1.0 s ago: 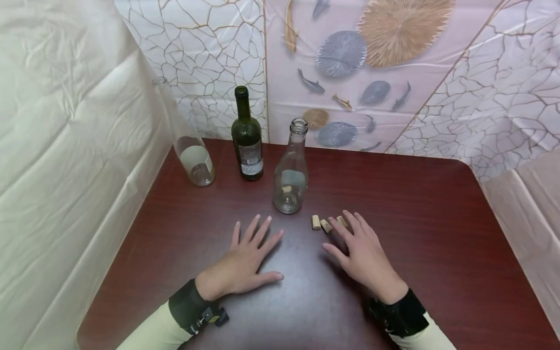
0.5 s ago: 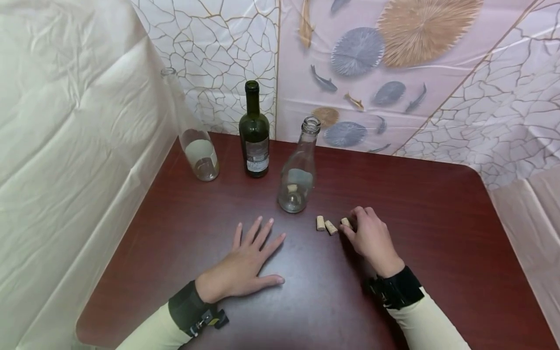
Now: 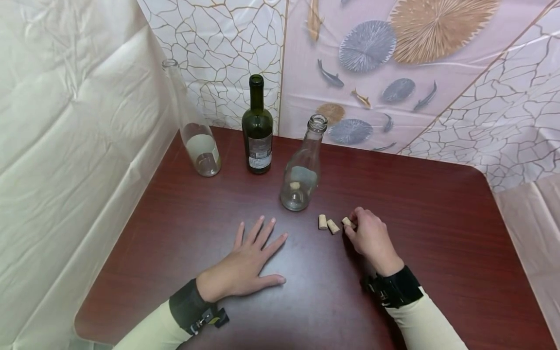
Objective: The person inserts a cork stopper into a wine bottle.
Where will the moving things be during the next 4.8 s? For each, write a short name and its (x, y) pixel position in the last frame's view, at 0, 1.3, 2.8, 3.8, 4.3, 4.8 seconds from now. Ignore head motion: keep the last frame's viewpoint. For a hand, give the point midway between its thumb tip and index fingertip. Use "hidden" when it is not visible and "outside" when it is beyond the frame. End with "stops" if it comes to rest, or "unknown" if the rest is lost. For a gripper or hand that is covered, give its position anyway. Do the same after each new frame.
tan cork stopper: (347, 223) (322, 243) (317, 232) (321, 234) stops
left hand: (292, 254) (316, 233) (320, 233) (323, 236) (321, 230) (306, 160)
right hand: (354, 223) (325, 244) (331, 223) (331, 230) stops

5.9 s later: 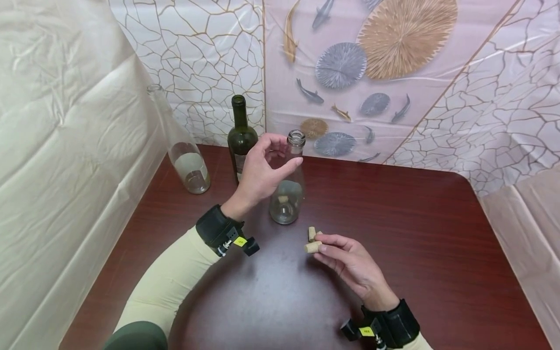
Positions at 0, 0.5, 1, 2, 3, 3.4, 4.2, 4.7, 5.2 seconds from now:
tan cork stopper: (313, 247) (313, 225) (313, 174) (309, 142) (292, 132) stops
right hand: (322, 241) (322, 218) (320, 167) (314, 136) (295, 127) (293, 130) (293, 131) (291, 132) (293, 127)

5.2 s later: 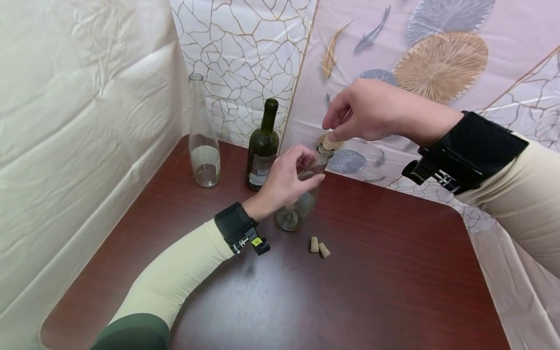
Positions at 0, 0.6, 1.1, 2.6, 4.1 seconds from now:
clear glass bottle with grey label: (302, 194) (303, 196) (303, 195) (348, 192) (346, 190)
tan cork stopper: (330, 143) (328, 143) (328, 143) (382, 141) (381, 142)
left hand: (324, 169) (324, 169) (323, 170) (372, 169) (310, 223)
right hand: (332, 137) (332, 140) (331, 142) (381, 196) (343, 224)

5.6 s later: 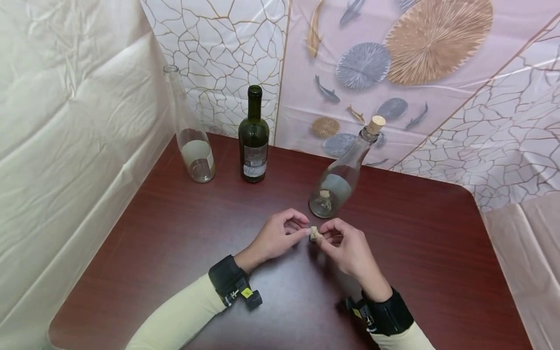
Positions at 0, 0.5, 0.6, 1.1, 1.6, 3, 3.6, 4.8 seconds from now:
left hand: (314, 226) (320, 233) (319, 232) (317, 226) (318, 231) (284, 193) (249, 133) (264, 114)
right hand: (324, 236) (321, 239) (322, 236) (333, 222) (327, 225) (330, 230) (332, 233) (333, 236)

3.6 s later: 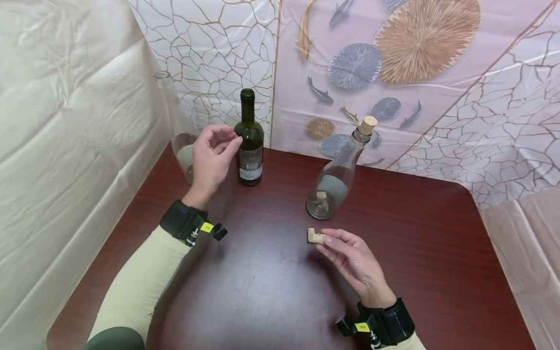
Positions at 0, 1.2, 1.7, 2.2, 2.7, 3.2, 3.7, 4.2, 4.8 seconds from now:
dark green wine bottle: (249, 143) (252, 146) (260, 160) (271, 174) (279, 189) (286, 204) stops
tan cork stopper: (318, 238) (318, 241) (319, 245) (322, 248) (325, 250) (326, 250) (322, 228) (313, 199) (309, 173)
left hand: (243, 136) (257, 116) (268, 131) (280, 147) (289, 163) (297, 179) stops
right hand: (328, 233) (329, 237) (330, 240) (333, 243) (336, 245) (337, 244) (333, 219) (322, 189) (315, 163)

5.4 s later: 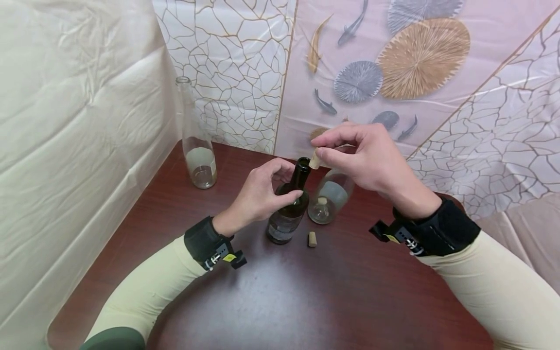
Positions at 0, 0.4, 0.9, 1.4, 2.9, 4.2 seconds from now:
tan cork stopper: (316, 160) (306, 159) (303, 161) (302, 161) (305, 161) (303, 144)
left hand: (304, 184) (303, 184) (303, 183) (303, 183) (302, 186) (301, 171)
right hand: (321, 149) (311, 150) (308, 158) (305, 159) (311, 162) (336, 153)

